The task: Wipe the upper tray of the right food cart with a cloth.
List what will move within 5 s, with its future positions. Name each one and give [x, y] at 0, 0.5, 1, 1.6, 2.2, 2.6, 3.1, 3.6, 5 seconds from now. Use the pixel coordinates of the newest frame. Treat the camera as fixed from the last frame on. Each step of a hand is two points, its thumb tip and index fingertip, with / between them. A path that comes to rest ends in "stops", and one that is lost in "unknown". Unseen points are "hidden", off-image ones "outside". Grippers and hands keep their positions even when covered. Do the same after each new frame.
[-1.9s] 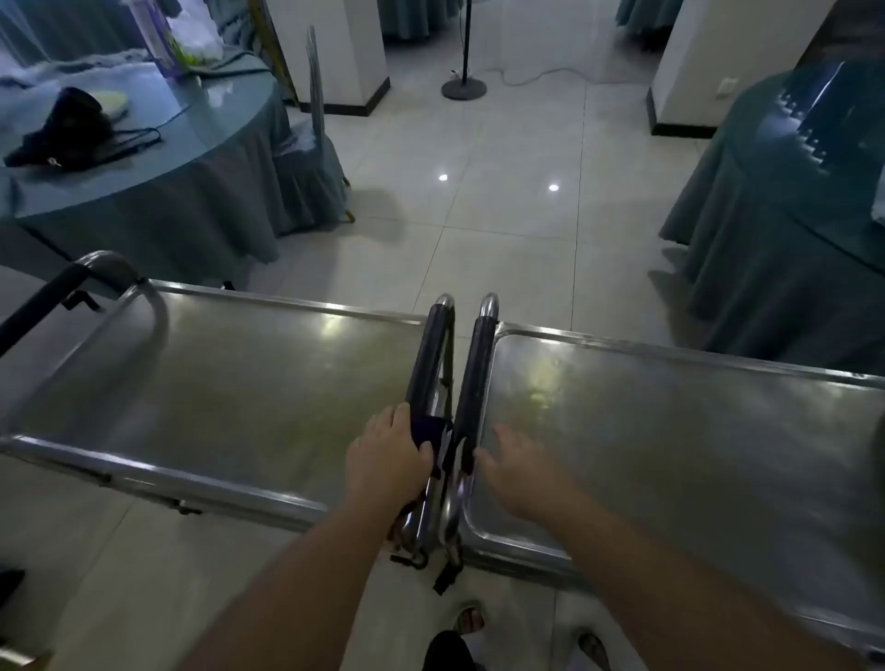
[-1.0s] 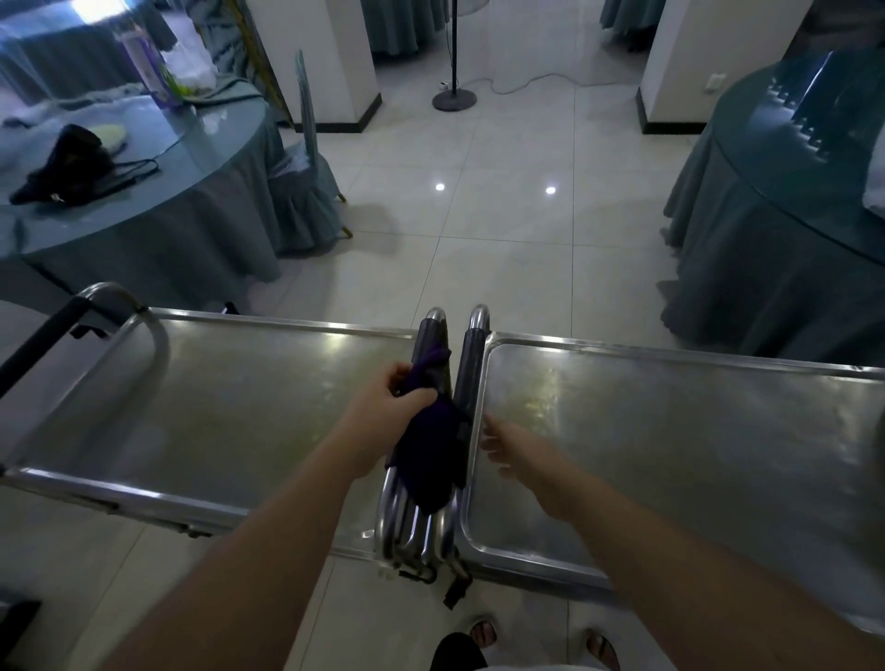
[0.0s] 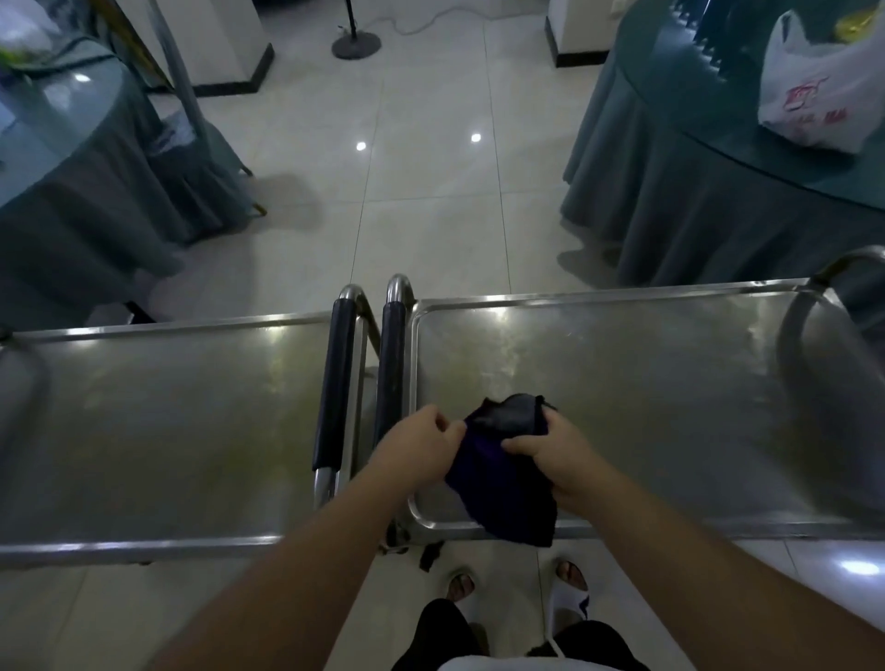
dark purple and grey cloth: [503, 470] [475, 457] [464, 487] [463, 356] [474, 373] [499, 495] [510, 377] [503, 342] [573, 315]
left hand: [462, 418]/[450, 429] [407, 382]/[409, 379] [432, 343]/[421, 311] [423, 342]/[404, 311] [425, 341]/[406, 310] [432, 341]/[413, 309] [431, 344]/[414, 314] stops
right hand: [503, 444]/[507, 415] [474, 494]/[440, 443] [426, 487]/[440, 452] [423, 352]/[441, 330] [427, 370]/[451, 349] [468, 505]/[493, 458] [479, 378]/[516, 355] [474, 349]/[507, 321] [544, 315]/[583, 294]

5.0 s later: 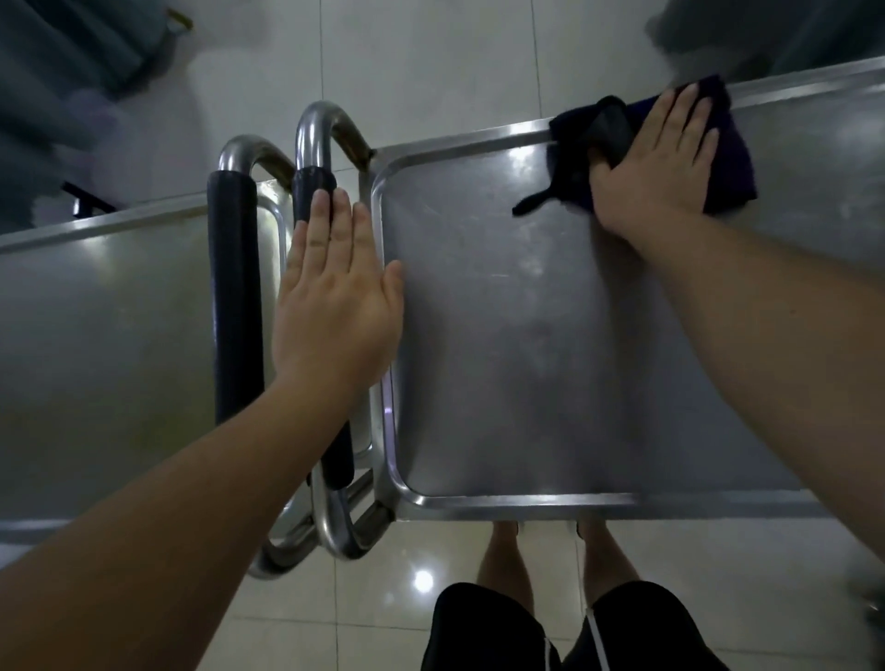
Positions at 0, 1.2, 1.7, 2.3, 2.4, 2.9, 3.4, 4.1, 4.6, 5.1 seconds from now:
dark purple and grey cloth: [650, 149] [727, 159] [767, 308] [527, 463] [462, 460] [634, 432] [512, 389] [788, 276] [431, 322] [771, 224]
right hand: [597, 156]/[675, 102] [673, 172]/[731, 113] [716, 333]/[757, 255] [489, 497]/[518, 415] [426, 490]/[448, 413] [607, 467]/[613, 382] [467, 406]/[519, 345] [742, 268]/[819, 229] [367, 374]/[367, 309] [724, 210]/[808, 179]

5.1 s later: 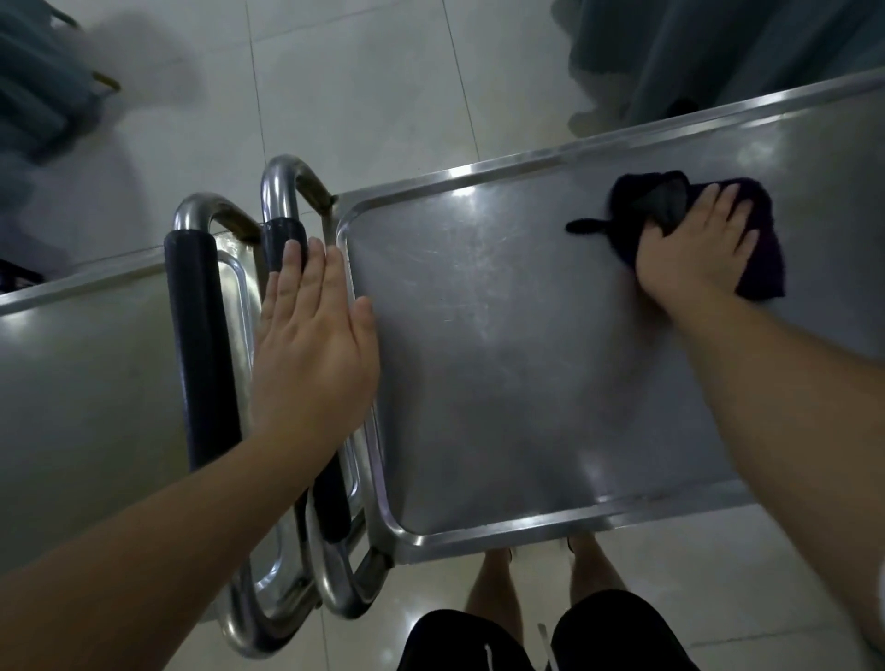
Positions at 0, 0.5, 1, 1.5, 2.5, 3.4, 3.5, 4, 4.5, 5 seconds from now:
dark purple and grey cloth: [696, 235] [400, 304] [652, 183] [389, 235] [390, 252] [573, 470] [609, 463] [778, 435] outside outside
left hand: [359, 292]/[321, 240] [351, 297]/[319, 245] [358, 296]/[325, 247] [356, 302]/[326, 250] [355, 300]/[326, 245] [410, 331]/[407, 276] [418, 340]/[416, 280] [605, 375]/[577, 321] [704, 369]/[660, 325] [650, 330]/[613, 289]
right hand: [655, 227]/[718, 195] [355, 370]/[338, 306] [617, 180]/[679, 155] [365, 289]/[337, 234] [350, 294]/[344, 235] [545, 500]/[557, 429] [581, 491]/[596, 420] [743, 462]/[764, 392] outside outside

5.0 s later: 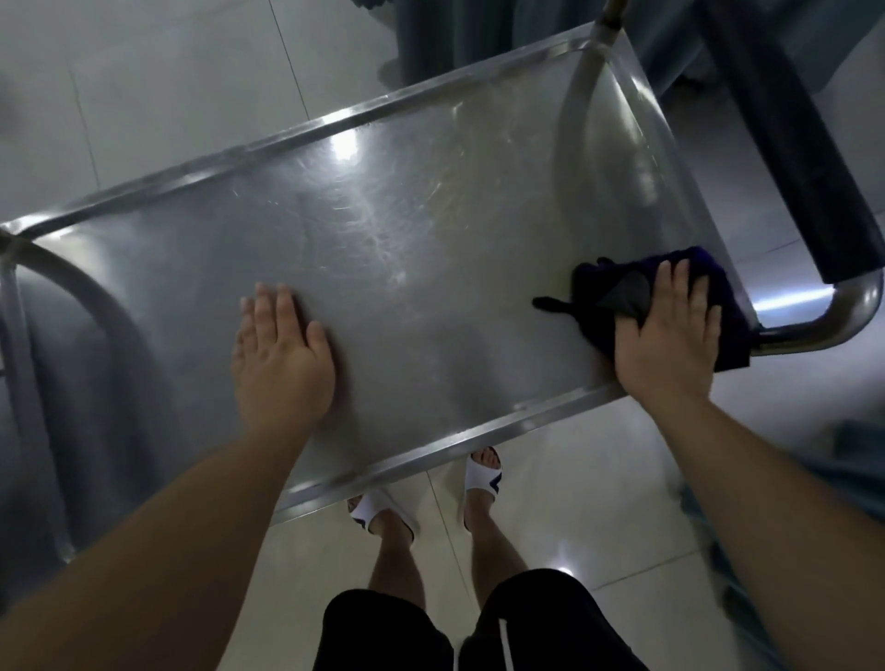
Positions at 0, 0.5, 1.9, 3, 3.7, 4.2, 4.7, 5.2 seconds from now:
dark purple and grey cloth: [660, 310] [409, 347] [612, 176] [415, 136] [336, 128] [559, 51] [646, 180] [674, 351]
right hand: [628, 314]/[667, 268] [386, 383]/[380, 316] [574, 175]/[627, 140] [374, 149]/[418, 99] [330, 157]/[303, 104] [538, 73]/[548, 14] [616, 200]/[650, 143] [654, 381]/[673, 320]

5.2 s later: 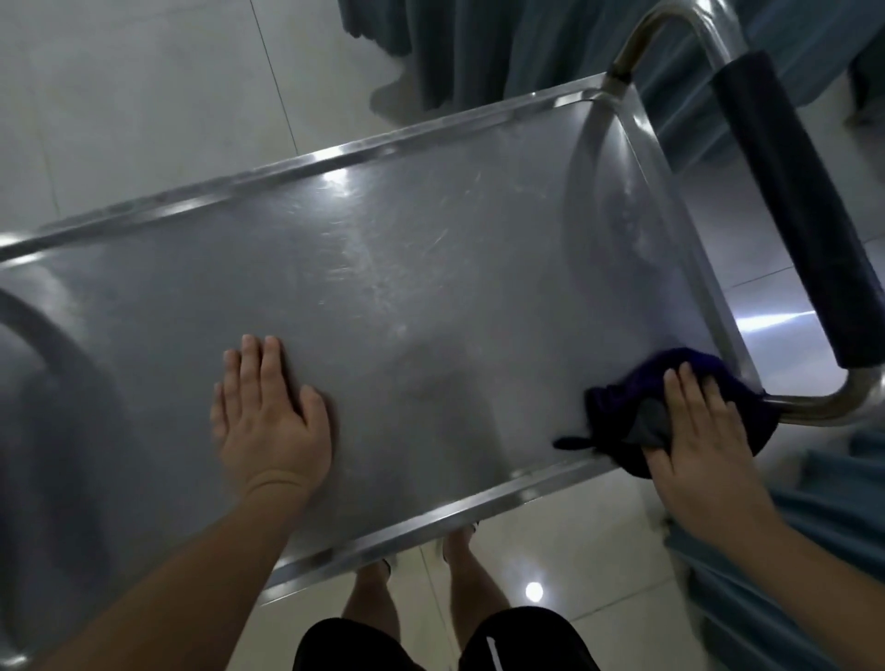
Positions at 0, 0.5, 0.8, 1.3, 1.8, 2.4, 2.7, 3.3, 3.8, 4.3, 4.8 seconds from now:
dark purple and grey cloth: [678, 412] [593, 213] [543, 114] [585, 408] [463, 160] [513, 434] [472, 371] [395, 250] [438, 483] [326, 305] [297, 335]
left hand: [300, 389]/[259, 341] [306, 383]/[257, 339] [305, 381]/[255, 337] [304, 385]/[256, 339] [304, 383]/[254, 339] [303, 383]/[256, 337] [305, 384]/[255, 339] [299, 381]/[257, 340] [237, 387]/[230, 347] [207, 415]/[178, 368] [201, 416]/[178, 368]
right hand: [658, 443]/[676, 379] [560, 233]/[582, 182] [511, 128]/[538, 74] [575, 457]/[563, 374] [439, 186]/[455, 124] [502, 484]/[490, 400] [454, 414]/[448, 340] [376, 289]/[380, 220] [425, 535]/[421, 448] [292, 342]/[321, 274] [280, 381]/[285, 300]

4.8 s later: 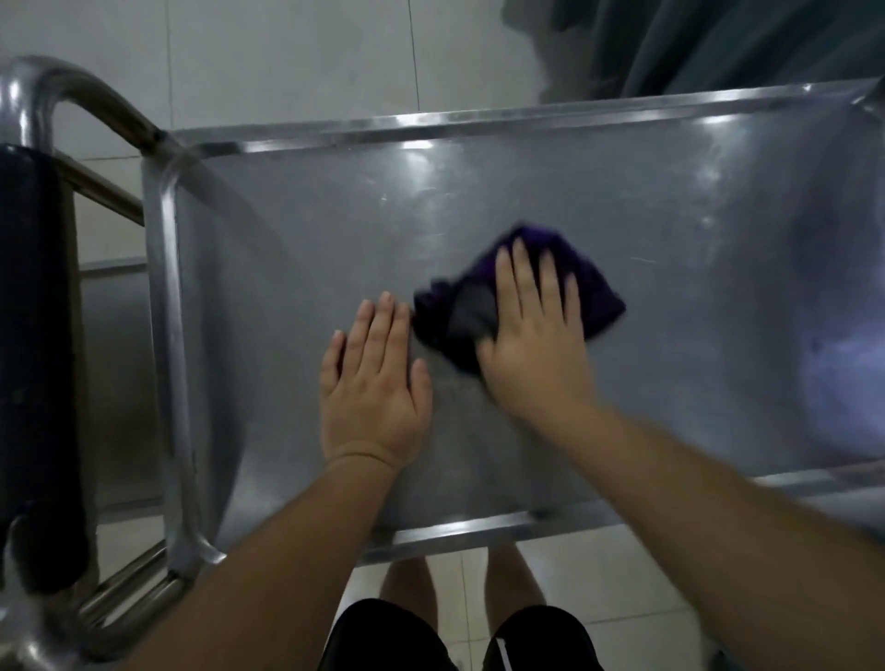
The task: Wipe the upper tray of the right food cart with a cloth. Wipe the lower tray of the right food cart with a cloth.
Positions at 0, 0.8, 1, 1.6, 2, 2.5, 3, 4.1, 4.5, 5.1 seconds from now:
dark purple and grey cloth: [517, 299] [509, 186] [513, 281] [497, 503] [466, 590] outside outside [378, 524] [326, 450] [330, 435]
left hand: [413, 359]/[392, 304] [417, 362]/[396, 305] [416, 361]/[397, 305] [415, 375]/[401, 311] [423, 513]/[419, 438] outside outside [312, 576]/[308, 560] [288, 493]/[274, 490] [273, 478]/[278, 475]
right hand: [486, 341]/[513, 260] [468, 195]/[512, 136] [476, 305]/[510, 234] [479, 558]/[473, 481] [519, 610]/[494, 572] outside outside [416, 542]/[392, 505] [355, 458]/[334, 436] [293, 461]/[291, 424]

